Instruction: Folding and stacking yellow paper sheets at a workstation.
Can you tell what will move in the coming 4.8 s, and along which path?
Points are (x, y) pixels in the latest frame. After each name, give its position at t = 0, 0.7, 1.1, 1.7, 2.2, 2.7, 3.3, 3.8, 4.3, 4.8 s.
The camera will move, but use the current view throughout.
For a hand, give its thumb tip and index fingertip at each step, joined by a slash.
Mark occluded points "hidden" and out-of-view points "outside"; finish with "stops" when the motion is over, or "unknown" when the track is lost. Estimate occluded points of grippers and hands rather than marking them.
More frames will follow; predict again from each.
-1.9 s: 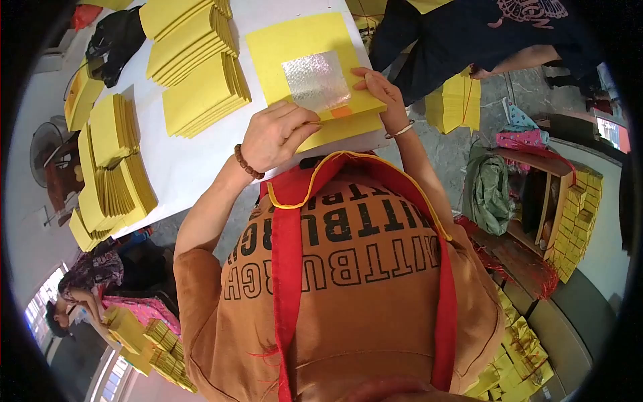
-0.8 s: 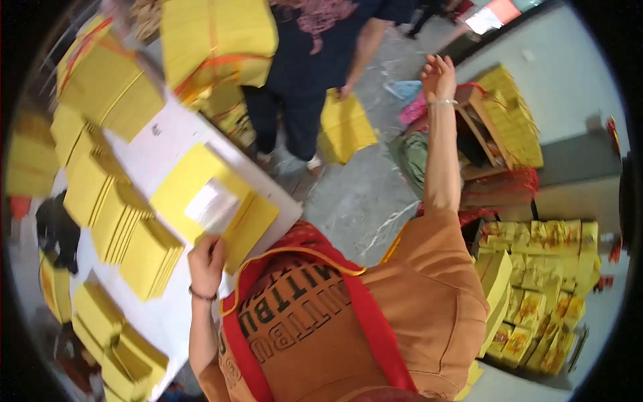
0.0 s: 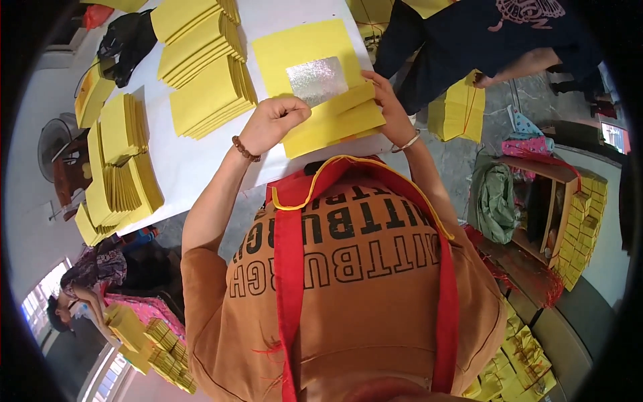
yellow paper sheets with silver foil: (310, 76) (316, 86) (316, 87) (310, 89) (312, 88) (309, 84) (309, 83) (208, 91) (213, 97) (205, 95)
left hand: (305, 113)/(307, 117) (279, 121)/(292, 105) (281, 110)/(280, 118) (279, 104)/(260, 81) (331, 113)/(334, 80) (300, 100)/(298, 77) (308, 105)/(318, 79) (202, 113)/(206, 89) (221, 129)/(218, 99) (245, 117)/(246, 90)
right hand: (357, 114)/(356, 85) (368, 102)/(361, 93) (354, 101)/(355, 82) (351, 97)/(352, 80) (350, 94)/(352, 72) (316, 117)/(309, 81) (399, 46)/(391, 30) (398, 70)/(393, 61) (379, 83)/(376, 71) (359, 101)/(354, 95)

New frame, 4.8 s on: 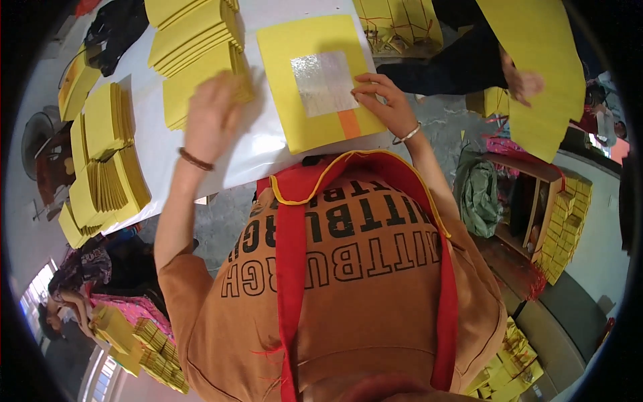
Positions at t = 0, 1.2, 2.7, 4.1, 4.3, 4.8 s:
yellow paper sheets with silver foil: (320, 80) (317, 74) (314, 67) (320, 84) (323, 85) (317, 76)
left hand: (244, 110)/(247, 81) (319, 114)/(318, 113) (317, 124)/(322, 96) (291, 132)/(295, 117) (286, 102)/(283, 101) (282, 82)/(278, 94)
right hand: (361, 99)/(356, 92) (371, 81)/(357, 84) (358, 100)/(354, 79) (373, 124)/(362, 114) (359, 102)/(357, 87) (355, 83)/(357, 61)

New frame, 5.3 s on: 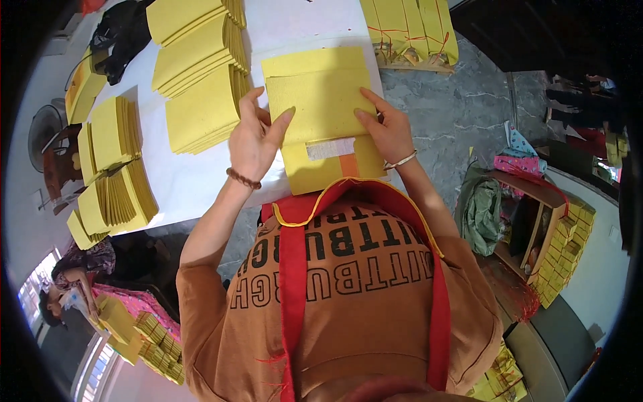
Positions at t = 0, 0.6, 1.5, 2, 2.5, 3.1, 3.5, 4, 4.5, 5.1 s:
yellow paper sheets with silver foil: (321, 106) (323, 105) (320, 105) (219, 101) (216, 107) (203, 102) (197, 105) stops
yellow paper sheets with silver foil: hidden hidden hidden (324, 119) (324, 119) (324, 119) (323, 116) (321, 108) (319, 104) (328, 122)
left hand: (287, 112)/(271, 101) (337, 131)/(340, 90) (311, 144)/(325, 115) (197, 126)/(202, 96) (211, 133)/(212, 106) (202, 141)/(196, 101) (319, 182)/(330, 161) (312, 152)/(309, 148) (305, 140)/(305, 142) (286, 158)/(300, 144)
right hand: (359, 114)/(365, 90) (336, 119)/(344, 79) (352, 101)/(351, 59) (428, 74)/(426, 55) (399, 92)/(396, 77) (373, 127)/(370, 116) (370, 127)/(364, 120) (385, 119)/(364, 115) (362, 137)/(362, 113) (372, 139)/(367, 127)

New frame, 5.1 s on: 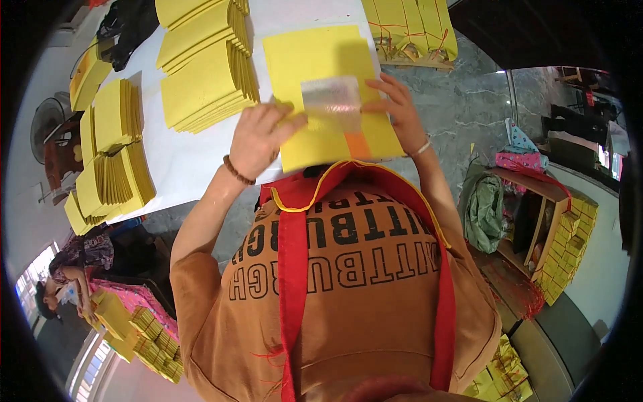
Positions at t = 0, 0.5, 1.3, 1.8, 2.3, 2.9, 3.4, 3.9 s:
yellow paper sheets with silver foil: (328, 94) (331, 93) (326, 90) (323, 86) (323, 90) (197, 66) (211, 86) (216, 81)
left hand: (285, 131)/(300, 117) (293, 103)/(285, 113) (335, 109)/(335, 71) (328, 114)/(327, 83) (321, 128)/(328, 102) (183, 96)/(186, 71) (206, 112)/(208, 87) (198, 102)/(189, 108)
right hand: (372, 115)/(366, 102) (363, 112)/(363, 89) (360, 109)/(366, 85) (327, 120)/(328, 80) (341, 109)/(337, 73) (409, 68)/(404, 59) (379, 55)/(372, 42) (235, 83)/(248, 63)

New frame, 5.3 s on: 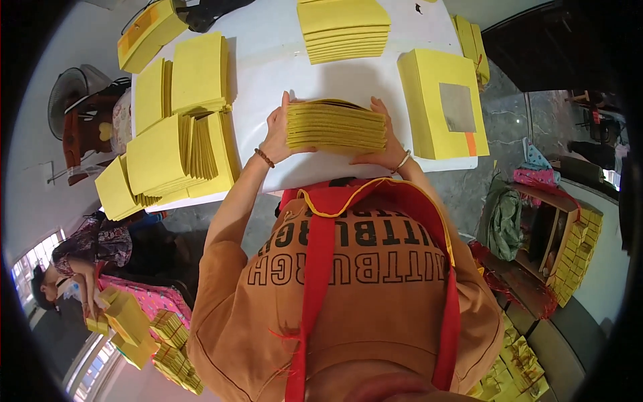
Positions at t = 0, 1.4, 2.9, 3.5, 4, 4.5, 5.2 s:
stack of folded yellow paper: (336, 127) (328, 111) (358, 99) (364, 112) (361, 111) (358, 110) (343, 119)
left hand: (315, 154)/(287, 92) (324, 151)/(306, 102) (349, 129)/(325, 102) (340, 101)/(336, 81) (346, 103)/(331, 84) (355, 103)/(327, 85) (329, 111)/(319, 92)
right hand: (353, 162)/(370, 105) (337, 138)/(343, 85) (383, 98)/(365, 84) unknown

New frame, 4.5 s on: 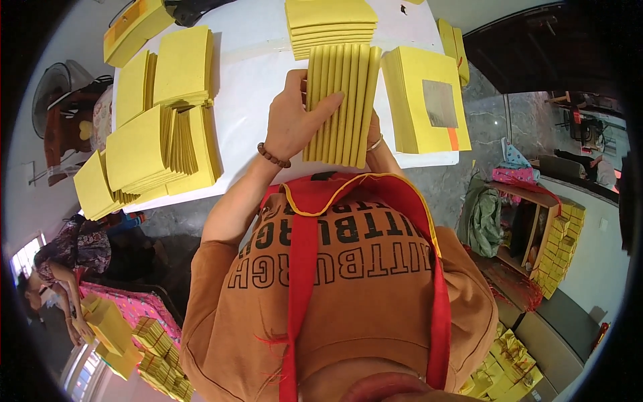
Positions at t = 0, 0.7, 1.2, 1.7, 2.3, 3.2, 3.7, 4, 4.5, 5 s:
stack of folded yellow paper: (342, 105) (326, 113) (309, 84) (328, 73) (332, 70) (335, 66) stops
left hand: (340, 96)/(312, 79) (313, 104)/(302, 87) (294, 96)/(302, 89) (318, 79)/(306, 82) (317, 69)/(301, 73) (435, 144)/(435, 138) (428, 134)/(423, 132) (424, 119)/(417, 120) (417, 124)/(424, 111) (417, 88)/(399, 94)
right hand: (363, 97)/(334, 91) (348, 105)/(336, 100) (423, 69)/(418, 51) (479, 90)/(468, 79) (469, 94)/(461, 83) (455, 113)/(444, 118) (455, 108)/(442, 117) (449, 123)/(442, 109) (447, 118)/(447, 110) (450, 107)/(445, 95)

